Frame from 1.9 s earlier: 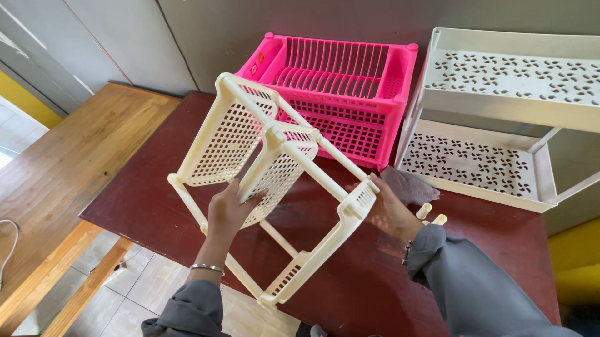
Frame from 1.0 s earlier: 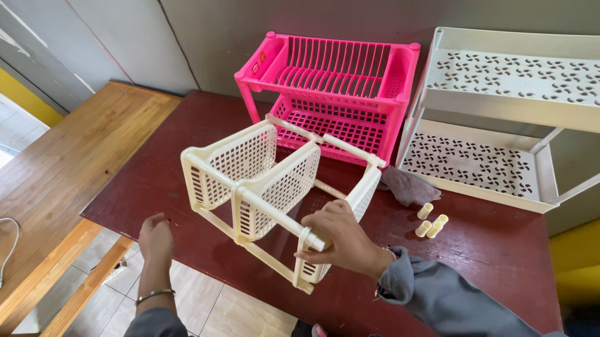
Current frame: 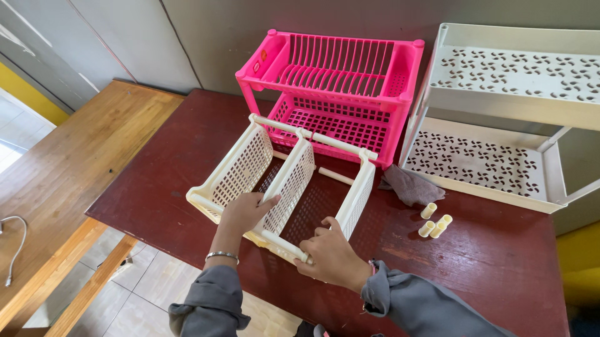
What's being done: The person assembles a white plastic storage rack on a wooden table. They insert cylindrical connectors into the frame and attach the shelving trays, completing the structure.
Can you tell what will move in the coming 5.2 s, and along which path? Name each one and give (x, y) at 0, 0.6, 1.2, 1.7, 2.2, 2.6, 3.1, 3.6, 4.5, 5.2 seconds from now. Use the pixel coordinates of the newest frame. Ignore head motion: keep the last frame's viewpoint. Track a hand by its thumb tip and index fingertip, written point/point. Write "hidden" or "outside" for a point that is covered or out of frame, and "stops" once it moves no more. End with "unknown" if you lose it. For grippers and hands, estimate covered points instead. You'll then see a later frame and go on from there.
cream two-tier rack section: (253, 183) (233, 175) stops
cream lattice tray: (349, 208) (351, 212) (336, 213) (343, 209) (343, 208) (341, 208) (342, 206) stops
cream plastic post: (283, 245) (299, 258) (354, 262) (366, 260) (363, 259) (359, 257) (360, 255) (361, 250) (371, 249) (375, 256)
cream plastic post: (281, 255) (287, 261) (283, 237) (293, 236) stops
cream plastic post: (337, 144) (344, 141) (378, 156) (384, 155) stops
cream plastic post: (337, 176) (320, 168) (319, 145) (326, 143) stops
left hand: (276, 197)/(256, 213) (253, 194)/(232, 208) (298, 241)/(292, 223) (348, 255)/(340, 236) (348, 251)/(341, 232) (345, 255)/(343, 231) (347, 253)/(341, 231) (352, 256)/(344, 230) (355, 252)/(349, 233) (359, 249)/(351, 233)
right hand: (297, 263)/(309, 258) (327, 279)/(336, 274) (342, 272)/(344, 262) (348, 248)/(351, 266) (343, 255)/(353, 269) (339, 255)/(350, 270) (345, 250)/(347, 261) (344, 247)/(349, 263) (353, 250)/(352, 259) (359, 243)/(361, 256)

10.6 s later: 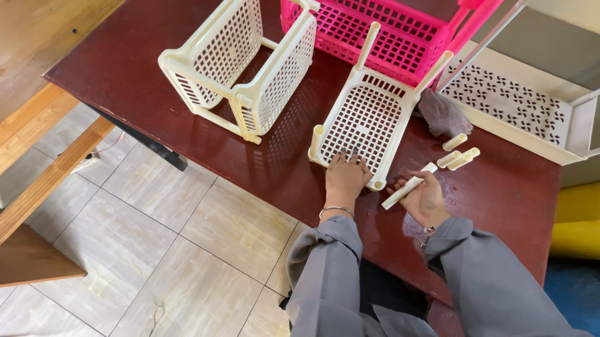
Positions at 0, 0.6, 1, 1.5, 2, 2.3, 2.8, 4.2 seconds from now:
cream plastic post: (409, 186) (408, 152) stops
cream plastic post: (317, 141) (317, 141) (317, 141) (336, 154) (335, 157) (336, 159) (333, 145) (328, 161)
left hand: (363, 167)/(362, 161) (365, 169)/(363, 159) (353, 186)/(357, 167) (317, 166)/(312, 172) (310, 170)/(313, 172) (305, 167)/(324, 162) (309, 160)/(312, 166) (321, 167)/(322, 175)
right hand: (418, 174)/(413, 175) (370, 174)/(371, 158) (372, 184)/(379, 188) (353, 193)/(352, 165) stops

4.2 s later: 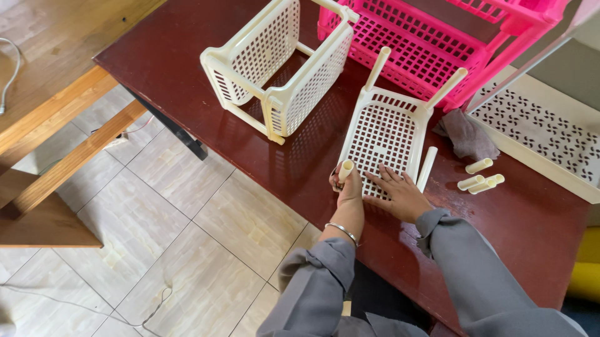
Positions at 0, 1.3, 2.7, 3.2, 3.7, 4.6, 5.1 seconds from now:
cream lattice tray: (383, 145) (391, 145) (397, 145) (394, 143) (396, 144) (391, 149) (357, 160)
cream plastic post: (427, 168) (427, 168) (427, 168) (427, 168) (427, 168) (427, 168) (455, 176)
cream plastic post: (345, 170) (368, 147) (367, 144) (360, 139) (372, 117) (437, 167) (428, 160)
left hand: (337, 174)/(337, 182) (359, 148)/(364, 161) (373, 160)/(369, 160) (370, 151)/(369, 159) (396, 120)/(387, 126) (386, 188)/(379, 160) (334, 196)/(344, 170)
right hand: (368, 200)/(367, 173) (367, 199)/(369, 173) (368, 198)/(372, 173) (368, 198)/(372, 174) (374, 199)/(378, 177) (424, 178)/(428, 177) (426, 174)/(452, 171)

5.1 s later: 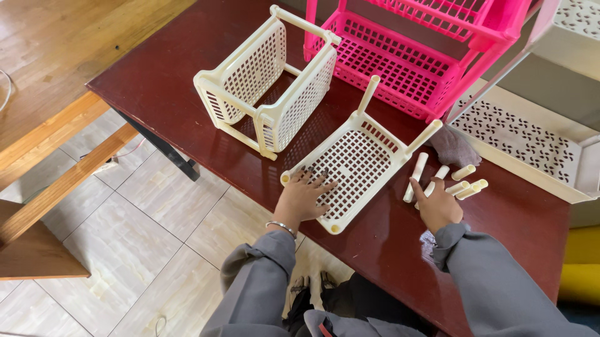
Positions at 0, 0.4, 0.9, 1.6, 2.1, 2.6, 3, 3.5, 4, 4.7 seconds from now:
cream lattice tray: (347, 172) (329, 177) (324, 185) (326, 181) (327, 180) (327, 177) stops
cream plastic post: (436, 181) (420, 175) stops
cream plastic post: (424, 137) (410, 154) (411, 182) (412, 175) (406, 171) (421, 183) (415, 177) (418, 180) (421, 187) (418, 189)
left hand: (327, 207)/(335, 182) (308, 195)/(311, 172) (372, 196)/(352, 164) (370, 195)/(354, 162) (371, 192)/(354, 161) (371, 194)/(355, 161) (373, 194)/(357, 161) (373, 198)/(358, 164) stops
right hand: (412, 183)/(435, 179) (403, 162)/(416, 154) (409, 165)/(401, 177) (406, 163)/(397, 178) (386, 173)/(395, 187) (408, 162)/(404, 185) (393, 168)/(399, 187) (396, 174)/(393, 184) (420, 166)/(414, 186) (405, 172)/(403, 188)

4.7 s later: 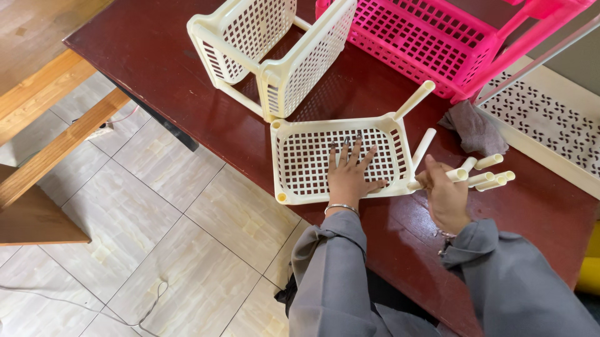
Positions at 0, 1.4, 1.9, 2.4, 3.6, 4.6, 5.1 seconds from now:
cream lattice tray: (341, 159) (341, 161) (343, 164) (349, 168) stops
cream plastic post: (444, 178) (434, 144) (430, 159) hidden hidden hidden hidden
cream plastic post: (414, 100) (414, 100) (414, 100) (435, 108) (434, 107) (426, 114) (437, 108)
left hand: (388, 185)/(375, 146) (388, 190)/(375, 151) (388, 191)/(376, 152) (391, 202)/(383, 160) stops
right hand: (431, 157)/(426, 176) (423, 141)/(433, 135) (423, 135)/(454, 116) (427, 95)/(430, 118) (440, 85)/(431, 113) (420, 105)/(421, 126) (451, 82)/(444, 98)

